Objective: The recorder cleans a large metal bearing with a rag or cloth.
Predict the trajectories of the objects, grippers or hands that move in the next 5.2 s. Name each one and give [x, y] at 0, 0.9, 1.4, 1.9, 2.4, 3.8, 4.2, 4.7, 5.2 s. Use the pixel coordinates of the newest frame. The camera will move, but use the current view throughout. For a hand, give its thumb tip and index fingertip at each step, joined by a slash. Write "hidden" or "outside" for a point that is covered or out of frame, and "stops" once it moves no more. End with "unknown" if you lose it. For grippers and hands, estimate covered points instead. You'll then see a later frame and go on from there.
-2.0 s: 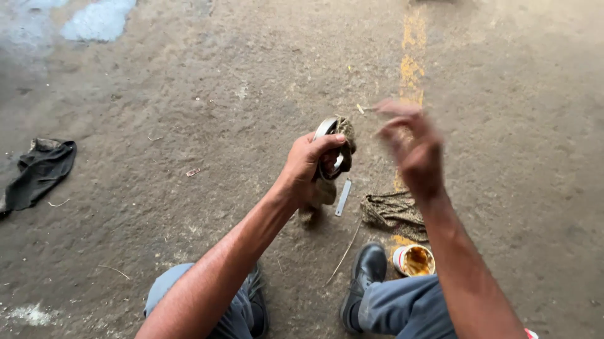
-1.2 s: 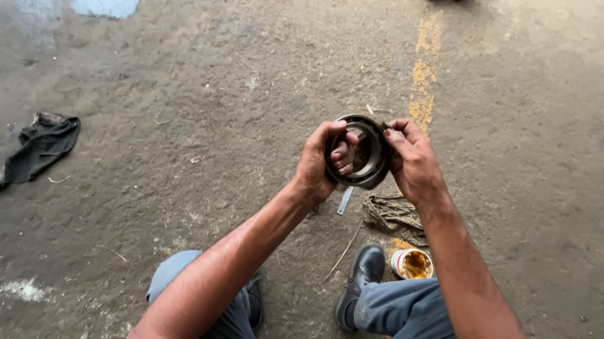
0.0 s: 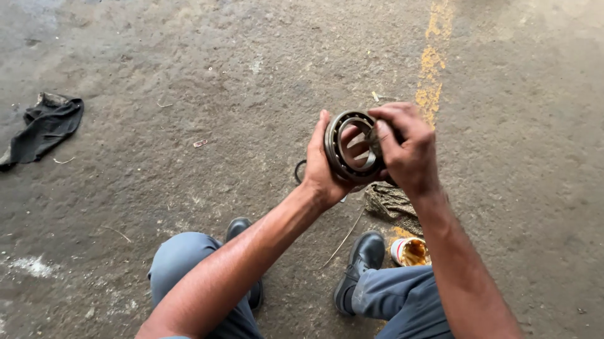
large metal ball bearing: [355, 146] [354, 159] [355, 155] [359, 156] [358, 157] [356, 149] [346, 146] [328, 146] [341, 135]
long greasy patterned rag: [379, 141] [366, 160] [364, 166] [375, 139] [371, 145] [366, 152] [356, 157] [325, 186] [366, 155]
left hand: [318, 113]/[369, 120] [331, 125]/[368, 136] [360, 158]/[368, 140] [363, 165]/[372, 138] [364, 162]/[376, 138] [357, 160]/[367, 128] [350, 155]/[358, 127] [327, 154]/[334, 121] [333, 151]/[341, 104]
right hand: [385, 121]/[376, 114] [364, 135]/[357, 128] [364, 136]/[360, 131] [364, 133]/[369, 128] [363, 137]/[365, 131] [366, 131]/[362, 122] [358, 132]/[356, 124] [344, 130]/[342, 118] [372, 113]/[373, 107]

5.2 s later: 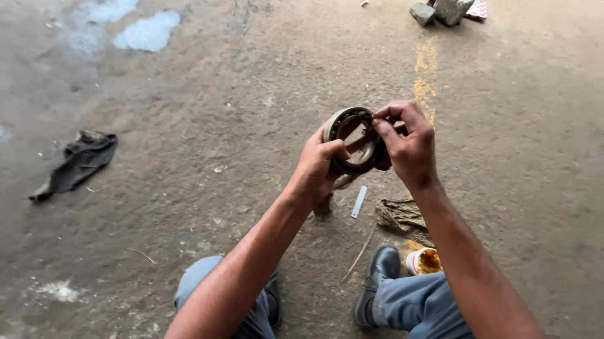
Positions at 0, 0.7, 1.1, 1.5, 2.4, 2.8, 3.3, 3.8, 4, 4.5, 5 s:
large metal ball bearing: [353, 140] [350, 149] [345, 152] [348, 143] [347, 141] [350, 144] [348, 151] [346, 146] [346, 138] [345, 138] [339, 141]
long greasy patterned rag: [377, 157] [362, 147] [355, 146] [371, 143] [364, 146] [369, 148] [359, 146] [356, 142] [353, 136] [337, 196] [333, 193]
left hand: [346, 154]/[352, 114] [345, 155]/[353, 132] [346, 156]/[351, 136] [344, 151]/[349, 124] [344, 153]/[348, 121] [347, 124]/[351, 121] [335, 113]/[339, 127] [335, 106]/[340, 122] [332, 97]/[338, 114] [329, 99]/[332, 116] [321, 111]/[324, 123]
right hand: [381, 120]/[381, 114] [360, 131]/[357, 123] [358, 135]/[355, 128] [371, 127]/[369, 123] [364, 125]/[362, 118] [366, 121]/[359, 117] [362, 118]/[355, 129] [355, 115]/[359, 117] [358, 106]/[359, 110] [362, 110]/[356, 114] [352, 119]/[347, 118]

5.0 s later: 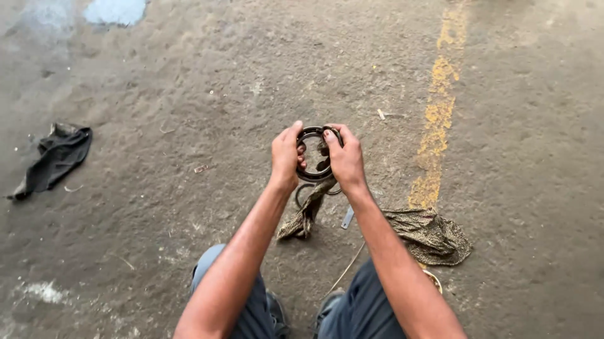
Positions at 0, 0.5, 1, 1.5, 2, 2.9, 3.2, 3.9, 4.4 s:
large metal ball bearing: [316, 153] [318, 153] [311, 132] [317, 117] [320, 106] [317, 114] [316, 110] [314, 111] [311, 112]
long greasy patterned rag: [310, 207] [309, 206] [298, 179] [297, 163] [308, 139] [291, 158] stops
left hand: [298, 123]/[302, 135] [305, 121]/[308, 134] [311, 101]/[311, 120] [306, 88]/[309, 103] [304, 85]/[314, 98] [303, 87]/[312, 107] [304, 82]/[316, 100] [300, 85]/[313, 102] [304, 91]/[312, 112]
right hand: [328, 132]/[324, 130] [334, 135]/[328, 133] [330, 115]/[323, 120] [334, 102]/[332, 99] [340, 86]/[338, 84] [324, 100]/[322, 94] [325, 93]/[326, 86] [321, 100]/[321, 94] [312, 109]/[311, 104]

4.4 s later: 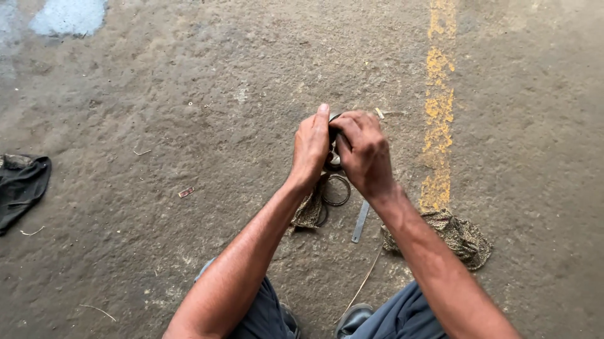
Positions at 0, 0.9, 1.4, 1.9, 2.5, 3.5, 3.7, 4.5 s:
large metal ball bearing: [334, 135] [361, 127] [375, 143] [373, 144] [375, 148] [370, 149] [368, 152] [364, 148]
long greasy patterned rag: [311, 202] [370, 174] [388, 166] [387, 149] [392, 153] [394, 156] [389, 166] [373, 153]
left hand: [322, 106]/[333, 132] [329, 96]/[350, 119] [354, 109]/[368, 135] [350, 107]/[366, 134] [366, 107]/[371, 137] [353, 111]/[364, 136] [355, 107]/[362, 136] [344, 107]/[356, 134]
right hand: [337, 132]/[335, 125] [389, 122]/[392, 119] [398, 123]/[397, 117] [392, 125]/[393, 121] [396, 119]/[389, 122] [390, 123]/[382, 129] [381, 128]/[376, 135] [373, 124]/[380, 124]

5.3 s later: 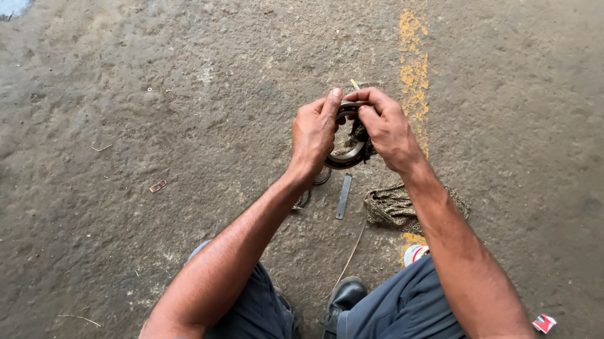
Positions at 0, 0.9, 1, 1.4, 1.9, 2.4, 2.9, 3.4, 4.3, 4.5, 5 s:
large metal ball bearing: [346, 135] [344, 134] [342, 129] [347, 136] [337, 129] [337, 129] [333, 122] [328, 120] [336, 128] [336, 127] [336, 119]
long greasy patterned rag: [359, 137] [365, 143] [364, 138] [364, 142] [351, 136] [357, 135] [352, 126] [322, 165] [357, 135] [356, 140] [357, 143]
left hand: [336, 89]/[347, 110] [327, 86]/[334, 112] [321, 83]/[333, 110] [330, 92]/[340, 121] [320, 77]/[334, 107] [313, 83]/[328, 109] [305, 76]/[319, 107] [298, 80]/[315, 107] [324, 84]/[333, 109] [321, 79]/[332, 108] [307, 81]/[318, 107]
right hand: [362, 107]/[348, 102] [360, 106]/[350, 87] [358, 103]/[348, 98] [359, 102]/[356, 122] [348, 98]/[348, 83] [360, 96]/[345, 89] [354, 99]/[365, 92] [337, 115]/[346, 96] [356, 106]/[350, 101] [357, 103]/[353, 99] [361, 105]/[352, 107]

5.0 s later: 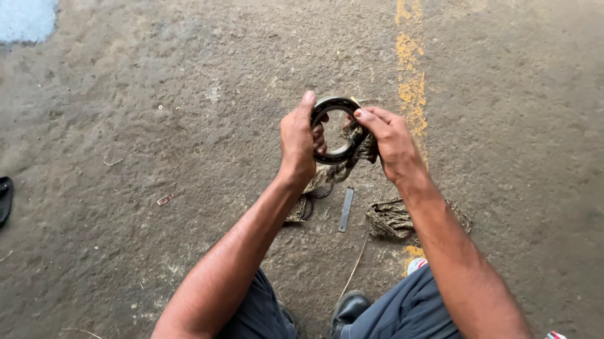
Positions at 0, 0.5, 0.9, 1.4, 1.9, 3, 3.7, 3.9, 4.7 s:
long greasy patterned rag: [357, 153] [353, 158] [349, 164] [365, 141] [367, 137] [359, 130] [354, 151] [351, 152] [348, 158]
left hand: [308, 94]/[318, 119] [326, 94]/[332, 126] [307, 91]/[319, 119] [299, 86]/[314, 114] [305, 88]/[318, 116] [307, 95]/[321, 120] [311, 91]/[321, 118] [304, 88]/[317, 114] [310, 101]/[328, 116]
right hand: [359, 117]/[351, 119] [355, 115]/[350, 125] [353, 120]/[351, 113] [387, 102]/[389, 95] [371, 105]/[380, 99] [347, 123]/[354, 111] [360, 116]/[353, 111] [358, 114]/[352, 113] [370, 107]/[358, 115]

